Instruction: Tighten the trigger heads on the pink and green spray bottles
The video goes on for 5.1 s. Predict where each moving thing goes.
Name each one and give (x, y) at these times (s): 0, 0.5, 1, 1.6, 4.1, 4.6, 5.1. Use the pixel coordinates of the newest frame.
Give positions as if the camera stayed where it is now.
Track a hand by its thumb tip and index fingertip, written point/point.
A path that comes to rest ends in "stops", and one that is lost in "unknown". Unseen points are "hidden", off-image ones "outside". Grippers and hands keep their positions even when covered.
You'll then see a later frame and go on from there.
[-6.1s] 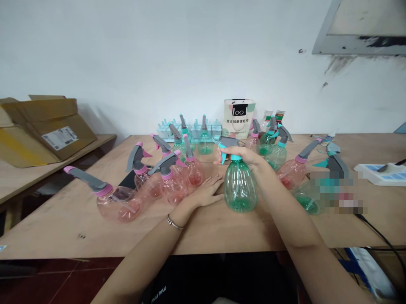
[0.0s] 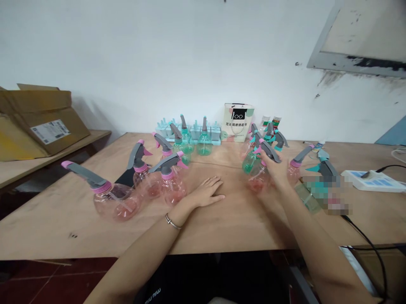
pink spray bottle: (173, 186) (173, 186) (173, 186) (173, 184) (225, 190) (224, 190) (243, 194)
right hand: (261, 152)/(261, 154) (269, 159)/(295, 148) (167, 182)/(193, 153) (161, 183)/(183, 157) (237, 156)/(206, 154) (235, 161)/(205, 159) (235, 189)/(248, 165)

